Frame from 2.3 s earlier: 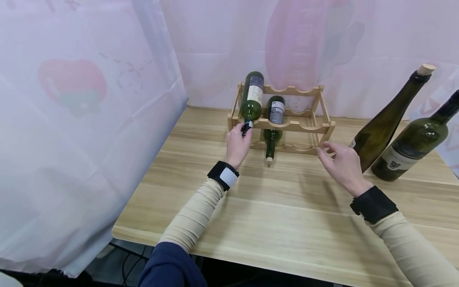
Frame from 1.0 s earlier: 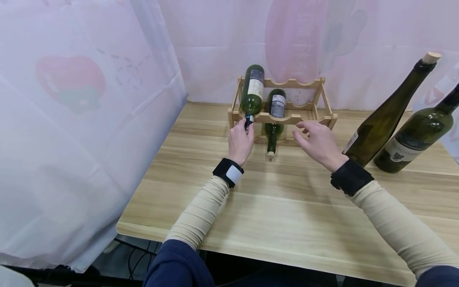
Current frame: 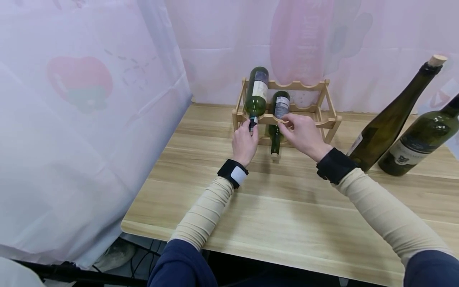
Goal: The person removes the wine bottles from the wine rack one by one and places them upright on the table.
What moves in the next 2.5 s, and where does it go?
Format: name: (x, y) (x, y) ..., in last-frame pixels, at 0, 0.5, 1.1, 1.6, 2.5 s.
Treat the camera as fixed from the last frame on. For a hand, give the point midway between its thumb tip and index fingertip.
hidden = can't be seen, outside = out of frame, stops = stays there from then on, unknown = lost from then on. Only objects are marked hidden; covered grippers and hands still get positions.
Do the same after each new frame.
right hand: (274, 121) (267, 117) (261, 108) (257, 108) unknown

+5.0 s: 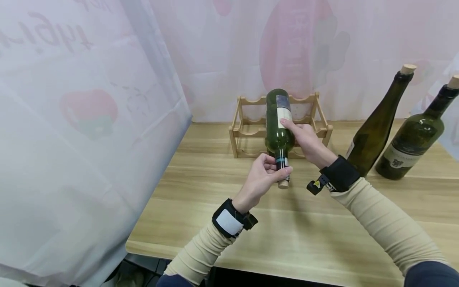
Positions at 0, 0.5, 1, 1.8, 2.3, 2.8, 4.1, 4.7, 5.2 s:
green wine bottle with white and grey label and teal neck band: (280, 128) (283, 131) (287, 132) (296, 135) (300, 136) (303, 136) (314, 138) (318, 138) (321, 139)
left hand: (278, 166) (282, 170) (287, 171) (297, 175) (301, 177) (305, 177) (317, 180) (321, 181) (324, 181)
right hand: (275, 126) (279, 130) (283, 132) (291, 134) (295, 135) (299, 135) (310, 137) (314, 137) (317, 136)

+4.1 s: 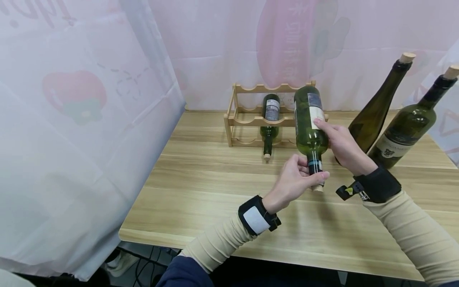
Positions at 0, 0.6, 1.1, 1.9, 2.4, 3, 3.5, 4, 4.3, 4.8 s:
green wine bottle with white and grey label and teal neck band: (311, 128) (315, 128) (318, 129) (320, 124) (319, 126) (317, 130) (318, 128) (320, 127) (320, 131) (322, 137)
left hand: (312, 170) (317, 171) (320, 171) (318, 163) (313, 164) (315, 165) (306, 162) (311, 157) (310, 153) (311, 145)
right hand: (306, 127) (311, 127) (314, 126) (327, 123) (316, 126) (315, 127) (313, 126) (315, 127) (315, 130) (314, 135)

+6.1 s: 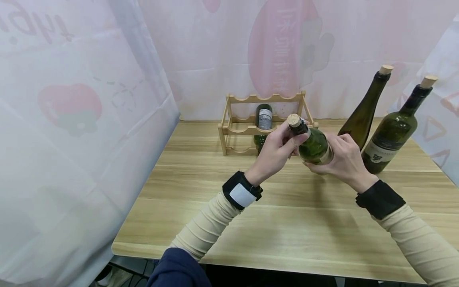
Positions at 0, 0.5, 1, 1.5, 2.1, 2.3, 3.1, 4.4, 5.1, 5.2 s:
green wine bottle with white and grey label and teal neck band: (314, 146) (322, 149) (328, 150) (334, 151) (340, 151) (342, 151) (350, 150) (363, 151) (372, 152) (372, 152)
left hand: (300, 133) (309, 134) (317, 136) (322, 137) (329, 135) (332, 134) (340, 132) (353, 130) (364, 131) (365, 131)
right hand: (306, 150) (314, 154) (320, 156) (325, 157) (331, 158) (333, 157) (342, 158) (351, 157) (361, 158) (362, 158)

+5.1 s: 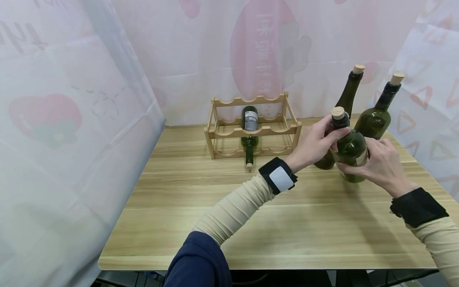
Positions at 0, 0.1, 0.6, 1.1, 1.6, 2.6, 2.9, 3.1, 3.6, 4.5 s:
green wine bottle with white and grey label and teal neck band: (350, 147) (351, 148) (355, 148) (361, 148) (367, 147) (369, 148) (374, 149) stops
left hand: (341, 129) (342, 128) (348, 128) (354, 128) (362, 126) (376, 121) (386, 120) (392, 116) (392, 110) (392, 107)
right hand: (341, 154) (342, 154) (345, 154) (351, 155) (355, 153) (356, 154) (360, 153) (362, 153) (365, 153) (367, 151)

